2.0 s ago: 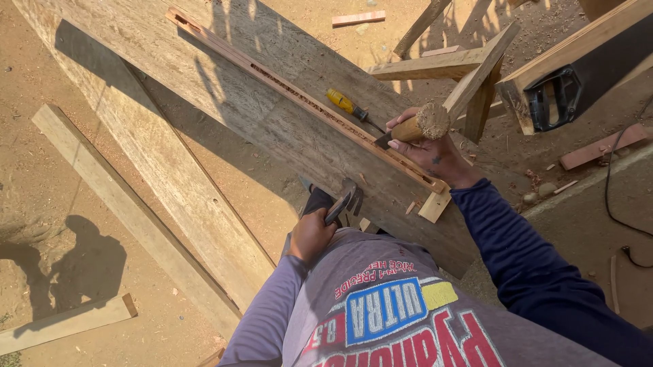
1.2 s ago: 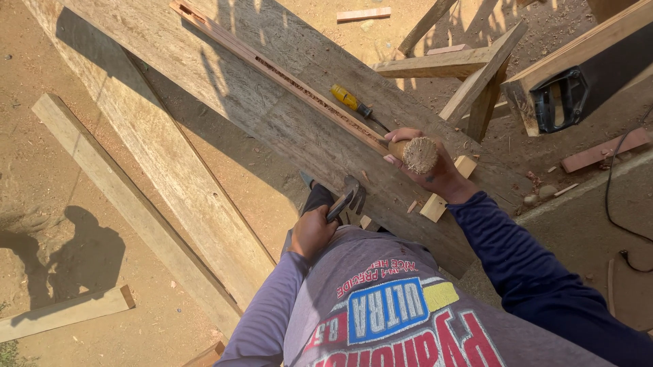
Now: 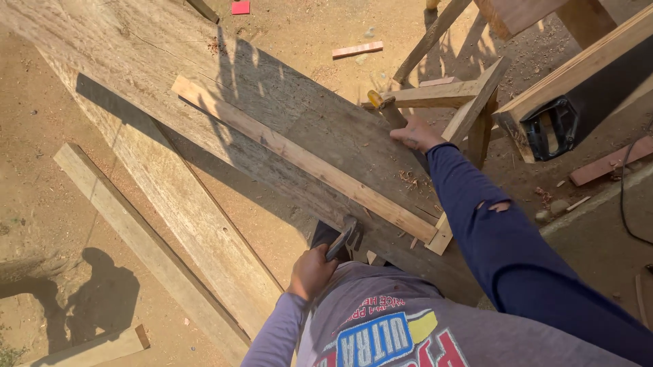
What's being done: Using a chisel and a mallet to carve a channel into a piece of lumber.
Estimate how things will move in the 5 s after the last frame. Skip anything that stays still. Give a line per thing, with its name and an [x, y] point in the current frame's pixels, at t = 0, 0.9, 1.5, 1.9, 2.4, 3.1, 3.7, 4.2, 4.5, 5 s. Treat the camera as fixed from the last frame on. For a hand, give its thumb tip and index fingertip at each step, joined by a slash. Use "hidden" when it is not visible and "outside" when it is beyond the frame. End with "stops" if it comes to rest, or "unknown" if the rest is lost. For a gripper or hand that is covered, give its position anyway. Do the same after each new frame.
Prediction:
wooden-handled chisel: [397, 120] [418, 165] [498, 243] [463, 259] [457, 269] [459, 267] [461, 266] [465, 264] [473, 256] [465, 258]
claw hammer: [337, 247] [337, 247] [337, 248] [361, 192] [364, 178] [370, 183] [370, 187] [367, 191] [365, 196] [364, 249]
grooved lumber strip: [304, 160] [304, 160] [304, 160] [312, 165] [316, 157] [315, 148] [311, 150] [302, 150] stops
yellow-handled screwdriver: [379, 102] [382, 156] [493, 204] [484, 226] [483, 229] [485, 229] [486, 230] [485, 229] [482, 226] [491, 223]
left hand: [336, 260]/[329, 257] [337, 261]/[332, 256] [339, 256]/[328, 252] [350, 191]/[352, 183] [359, 187]/[354, 174] [362, 180]/[360, 178] [362, 181]/[360, 180] [361, 184]/[361, 184] [360, 195]/[357, 188] [363, 259]/[356, 237]
right hand: [393, 135]/[401, 135] [419, 185]/[419, 171] [482, 250]/[493, 245] [457, 274]/[474, 262] [452, 284]/[467, 272] [453, 283]/[468, 269] [455, 281]/[469, 268] [458, 278]/[471, 264] [461, 268]/[472, 258] [451, 265]/[454, 263]

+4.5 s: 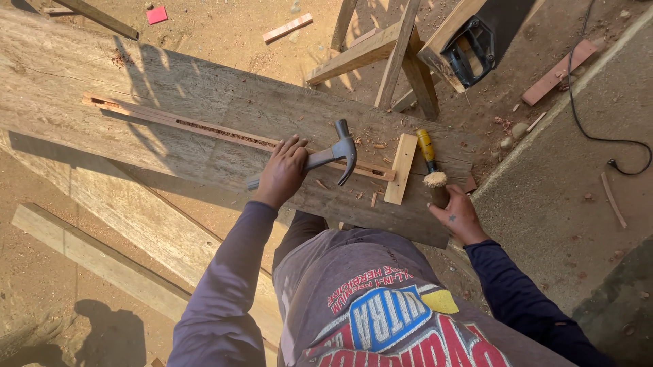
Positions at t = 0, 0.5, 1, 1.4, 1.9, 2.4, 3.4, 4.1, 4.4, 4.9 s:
wooden-handled chisel: [439, 191] [427, 193] [455, 155] [375, 107] [359, 146] [356, 138] [314, 121] [313, 115] [311, 115] [288, 199]
claw hammer: [313, 161] [326, 211] [328, 231] [326, 235] [318, 231] stops
left hand: [308, 162]/[303, 156] [327, 221]/[315, 202] [337, 242]/[327, 245] [336, 243]/[329, 250] [324, 241]/[317, 248] [322, 237]/[317, 241] stops
right hand: [430, 205]/[439, 193] [415, 204]/[419, 201] [437, 164]/[440, 164] [353, 122]/[356, 118] [353, 170]/[374, 143] [350, 164]/[372, 142] [297, 137]/[301, 126] [296, 129]/[301, 119] [294, 130]/[299, 121] [294, 196]/[276, 181]

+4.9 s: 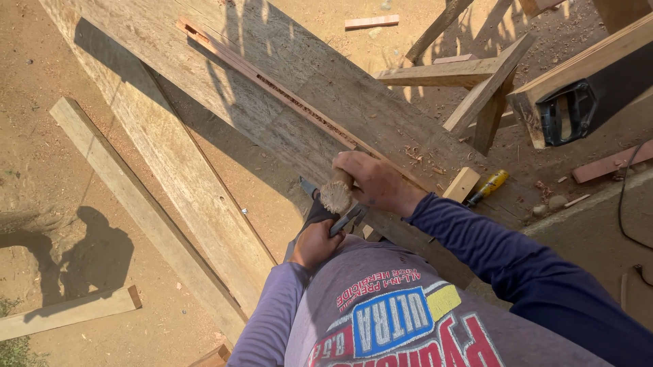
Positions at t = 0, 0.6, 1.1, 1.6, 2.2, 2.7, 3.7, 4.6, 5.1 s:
wooden-handled chisel: [340, 187] [347, 196] [349, 194] [351, 195] [353, 196] [361, 184] [381, 137] stops
claw hammer: [342, 223] hidden hidden hidden [332, 233] [338, 223] [342, 147] [343, 134] [342, 137]
left hand: [343, 234]/[336, 233] [344, 236]/[341, 229] [341, 234]/[343, 224] [339, 235]/[338, 228] [341, 235]/[337, 229] [338, 235]/[331, 234] [329, 169]/[317, 152] [330, 155]/[318, 140] [329, 157]/[319, 141]
right hand: [345, 186]/[336, 165] [345, 204]/[337, 187] [348, 202]/[341, 184] [349, 202]/[343, 182] [352, 200]/[346, 181] [357, 189]/[354, 162] [373, 142]/[367, 118] [364, 152]/[365, 145] [361, 151]/[364, 142]

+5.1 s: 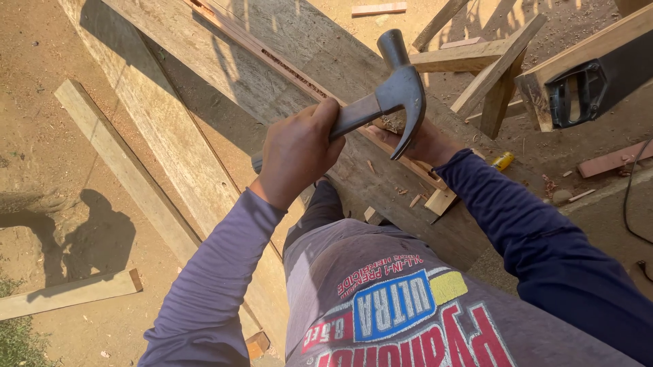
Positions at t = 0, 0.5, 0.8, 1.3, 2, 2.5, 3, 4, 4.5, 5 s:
wooden-handled chisel: [391, 120] [389, 118] [389, 120] [392, 109] [426, 111] [408, 113] [396, 123] [404, 108] [389, 91] [394, 86]
claw hammer: [357, 113] [348, 118] [350, 121] [323, 120] [334, 152] [335, 151] [335, 154] [329, 134] [327, 141] [326, 144]
left hand: [342, 134]/[333, 117] [334, 134]/[327, 120] [334, 133]/[328, 126] [326, 141]/[322, 140] [335, 168]/[332, 170] [338, 168]/[333, 170] [336, 169]/[332, 170] [329, 154]/[327, 156] [328, 158]/[326, 162] [328, 160]/[325, 163]
right hand: [372, 134]/[375, 125] [375, 134]/[376, 125] [374, 135]/[376, 123] [373, 130]/[373, 115] [403, 125]/[405, 109] [385, 129]/[388, 112] [375, 137]/[378, 119] [380, 127]/[383, 111] [366, 112]/[369, 98] [373, 104]/[376, 89]

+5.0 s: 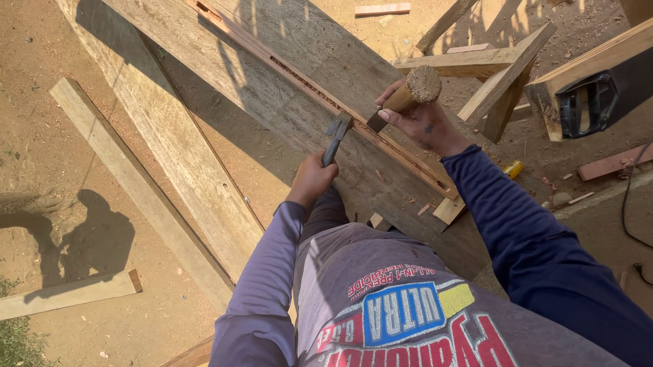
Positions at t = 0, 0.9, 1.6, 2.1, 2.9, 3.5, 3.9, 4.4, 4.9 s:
wooden-handled chisel: [404, 97] [353, 181] [348, 183] [347, 183] [346, 182] [348, 183] [347, 176] [348, 177] [347, 182]
right hand: [382, 114]/[385, 99] [352, 185]/[344, 172] [353, 182]/[344, 167] stops

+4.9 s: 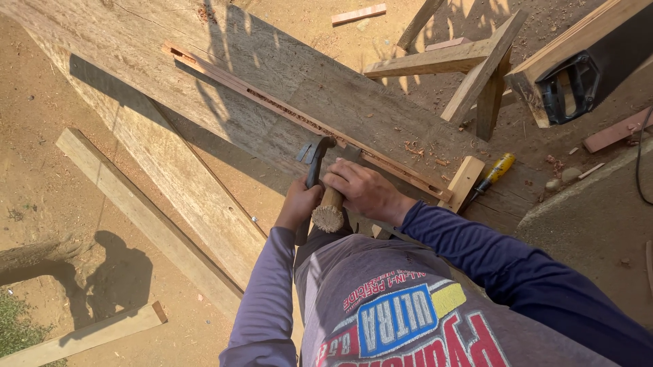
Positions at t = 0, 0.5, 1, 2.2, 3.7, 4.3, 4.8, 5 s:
wooden-handled chisel: [333, 197] [333, 196] [334, 194] [398, 113] [402, 98] [381, 90] [418, 102] [455, 128]
claw hammer: [313, 173] [313, 173] [314, 172] [318, 189] [306, 184] stops
grooved lumber strip: [306, 121] [306, 121] [306, 121] [308, 112] [290, 115] stops
left hand: [319, 189]/[320, 190] [319, 188]/[320, 190] [319, 189]/[321, 190] [320, 202]/[311, 199] [315, 198]/[312, 205] [318, 197]/[316, 201] stops
right hand: [337, 199]/[326, 179] [337, 200]/[327, 177] [336, 199]/[329, 176] [392, 131]/[398, 121] [374, 115]/[381, 101] [354, 94]/[362, 95] [389, 109]/[393, 104] [423, 138]/[429, 136]

